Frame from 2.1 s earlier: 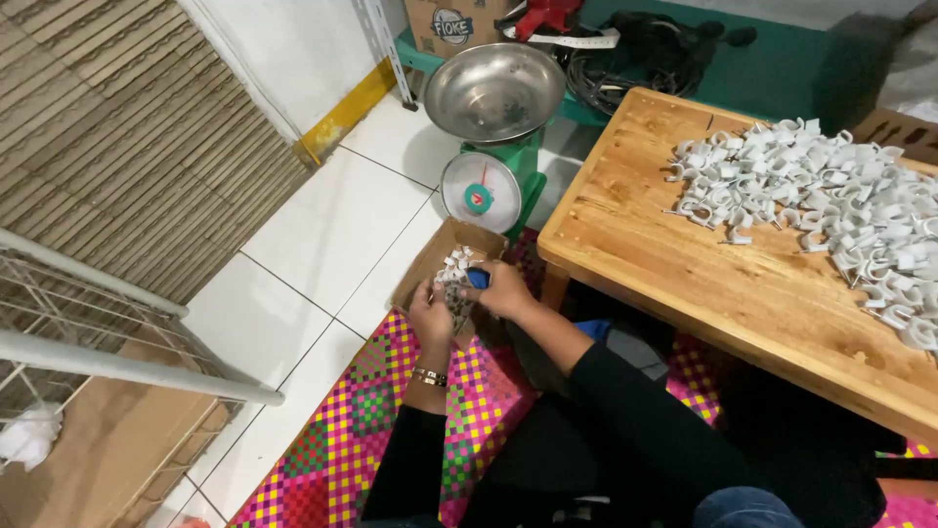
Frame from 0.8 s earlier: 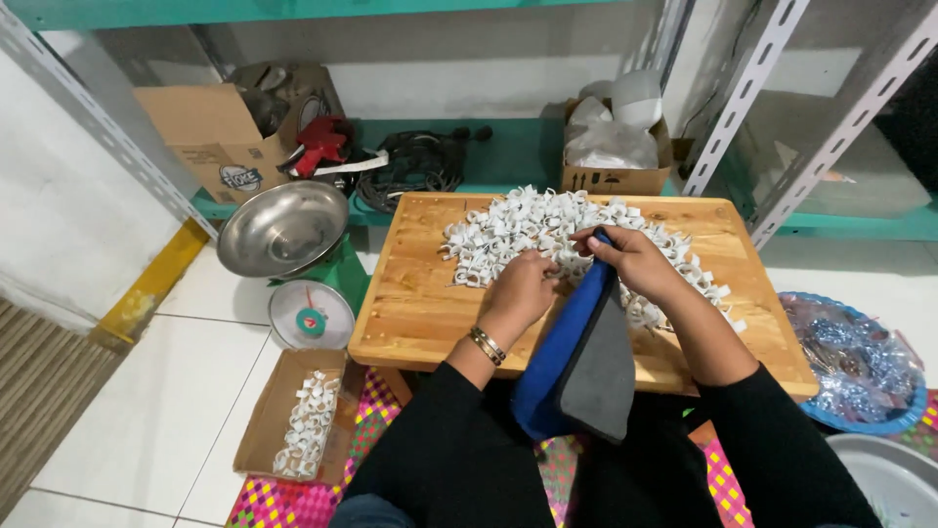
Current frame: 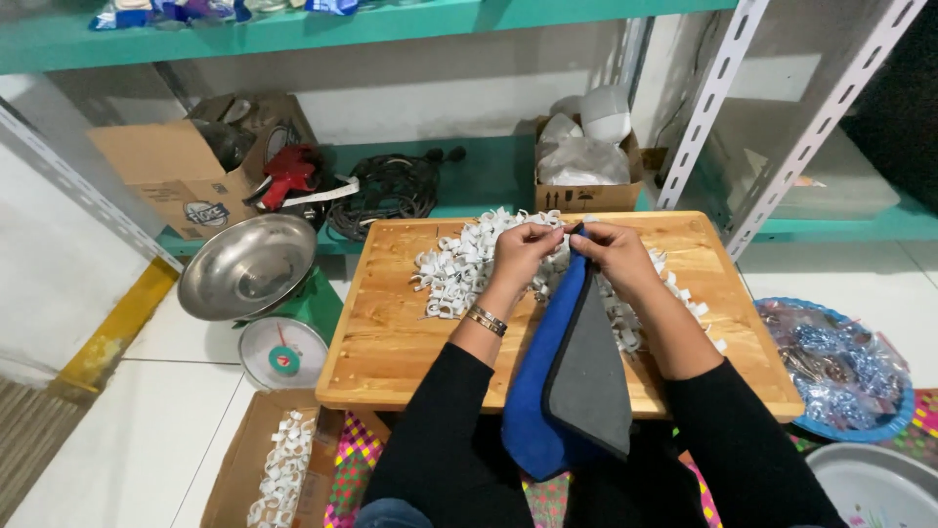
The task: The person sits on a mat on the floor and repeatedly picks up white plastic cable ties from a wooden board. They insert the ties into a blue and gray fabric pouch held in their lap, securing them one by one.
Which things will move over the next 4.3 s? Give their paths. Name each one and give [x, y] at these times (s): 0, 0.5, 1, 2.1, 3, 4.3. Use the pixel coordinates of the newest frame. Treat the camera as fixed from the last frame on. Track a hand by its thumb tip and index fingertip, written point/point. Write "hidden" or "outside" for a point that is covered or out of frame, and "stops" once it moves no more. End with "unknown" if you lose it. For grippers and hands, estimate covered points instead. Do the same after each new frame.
right hand: [567, 238]/[567, 233] [596, 217]/[582, 217] [571, 242]/[586, 221] [550, 256]/[554, 237] stops

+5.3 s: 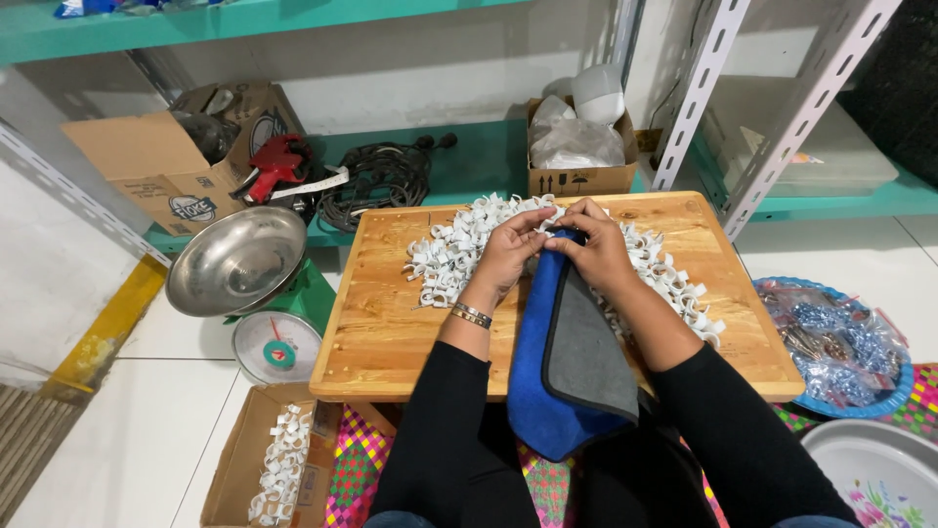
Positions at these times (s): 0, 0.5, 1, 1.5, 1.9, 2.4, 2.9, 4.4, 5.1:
small white plastic cable clip: [550, 224] [534, 219] stops
left hand: [550, 233]/[550, 208] [538, 226]/[530, 197] [543, 236]/[530, 197] [543, 237]/[523, 196] [542, 236]/[521, 194] [540, 238]/[526, 197] [535, 234]/[518, 193] [540, 233]/[520, 197] [543, 234]/[531, 203]
right hand: [542, 245]/[550, 229] [567, 215]/[566, 203] [553, 224]/[536, 219] [551, 226]/[538, 214] [552, 226]/[534, 223] [554, 225]/[535, 220] [556, 224]/[536, 225] [554, 222]/[535, 221] [565, 220]/[546, 210]

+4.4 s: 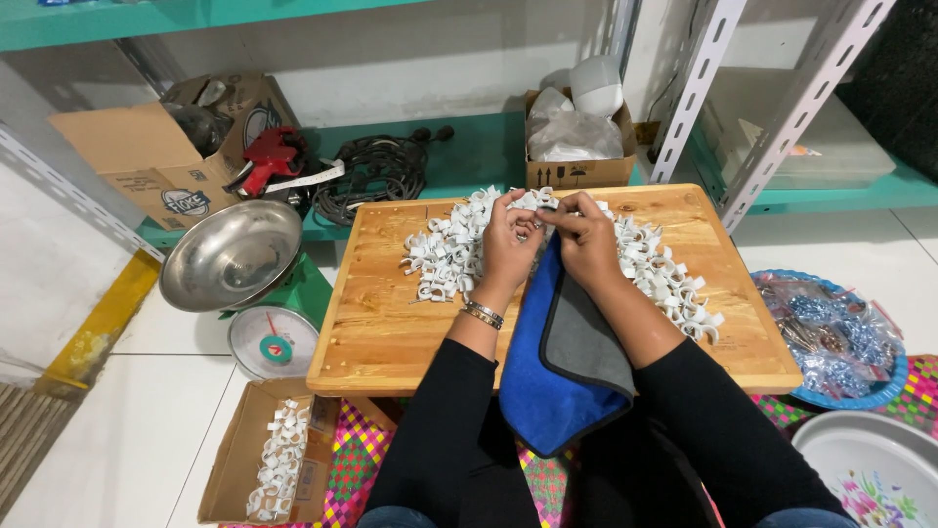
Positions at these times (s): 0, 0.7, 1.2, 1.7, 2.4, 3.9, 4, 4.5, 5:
left hand: [541, 228]/[520, 191] [544, 228]/[531, 197] [538, 220]/[528, 201] [526, 213]/[520, 205] [532, 217]/[528, 210] [532, 215]/[531, 206] [532, 212]/[531, 209] [536, 210]/[533, 209] [523, 208]/[524, 207]

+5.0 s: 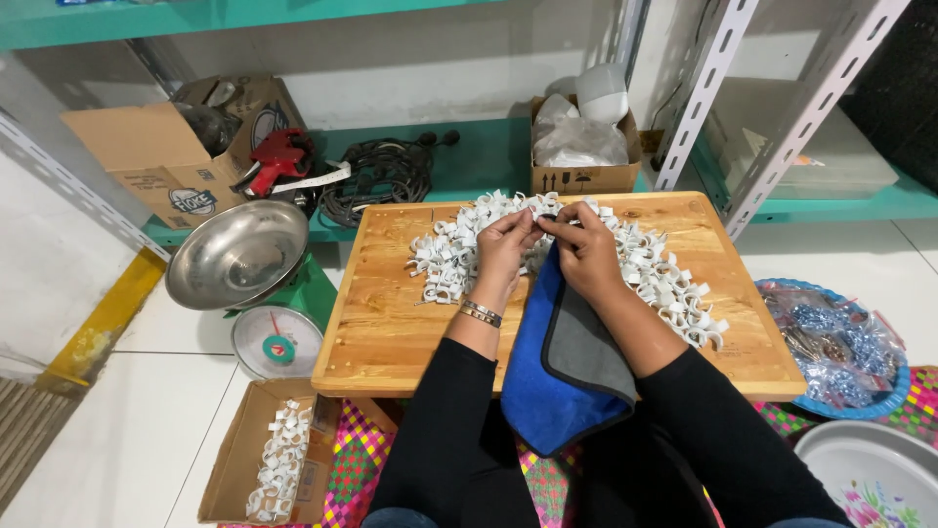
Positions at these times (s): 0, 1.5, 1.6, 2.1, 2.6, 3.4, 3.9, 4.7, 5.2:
right hand: [555, 226]/[537, 222] [551, 235]/[536, 220] [550, 238]/[535, 223] [553, 239]/[536, 223] [553, 246]/[533, 231] [552, 244]/[532, 232] [558, 241]/[538, 227] stops

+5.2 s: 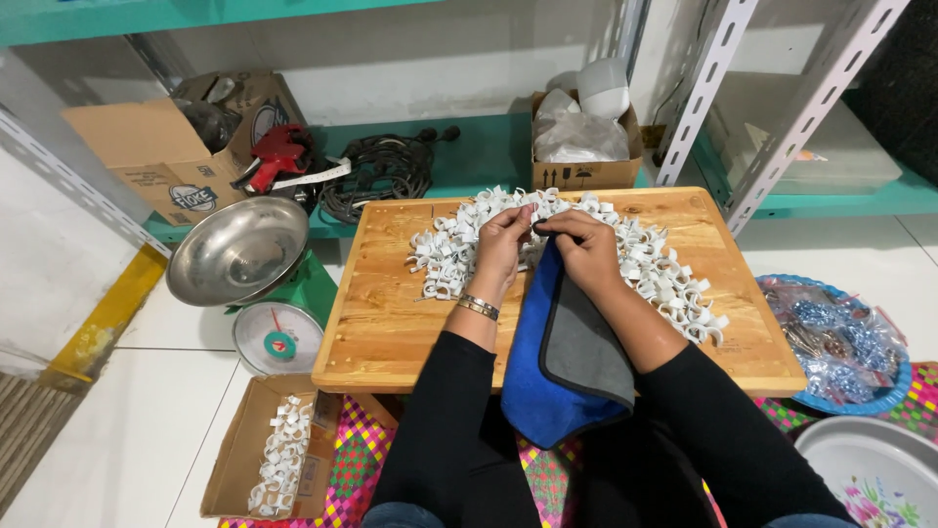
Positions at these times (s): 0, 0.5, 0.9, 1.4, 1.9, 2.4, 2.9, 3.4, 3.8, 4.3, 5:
right hand: [562, 238]/[540, 229] [556, 229]/[539, 210] [556, 229]/[539, 207] [556, 232]/[536, 214] [557, 227]/[541, 208] stops

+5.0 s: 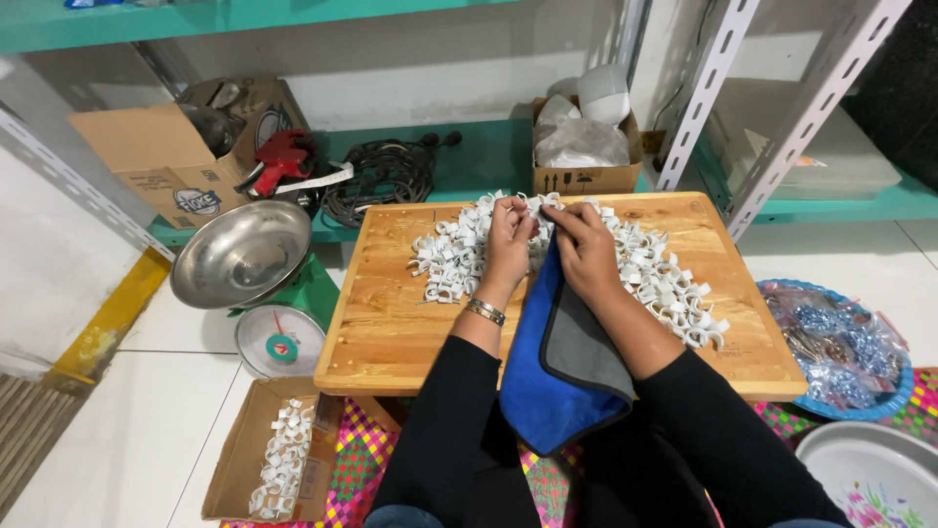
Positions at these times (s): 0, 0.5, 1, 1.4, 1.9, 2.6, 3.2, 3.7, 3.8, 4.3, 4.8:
blue and gray cloth: [564, 351] [560, 351] [560, 348] [560, 349] [559, 347] [558, 349] [555, 349] [558, 350] [557, 348] [558, 352] [540, 382]
small white plastic cable clip: [528, 211] [525, 214] [527, 213] [529, 213] [528, 213] [527, 212] [524, 212] [526, 211] [526, 212] [525, 215] [502, 273]
left hand: [528, 215]/[523, 204] [529, 217]/[518, 212] [529, 218]/[518, 212] [532, 218]/[518, 211] [529, 216]/[516, 211] [532, 219]/[519, 212] [527, 218]/[515, 211] [531, 218]/[519, 211] [527, 216]/[514, 209] [529, 220]/[518, 211] [509, 281]/[498, 266]
right hand: [561, 228]/[541, 209] [550, 234]/[532, 213] [554, 230]/[535, 211] [557, 229]/[539, 211] [556, 230]/[540, 211] [554, 231]/[536, 209] [549, 232]/[531, 212] [552, 232]/[534, 211] [557, 231]/[538, 209] [554, 235]/[535, 211] [507, 282]/[497, 259]

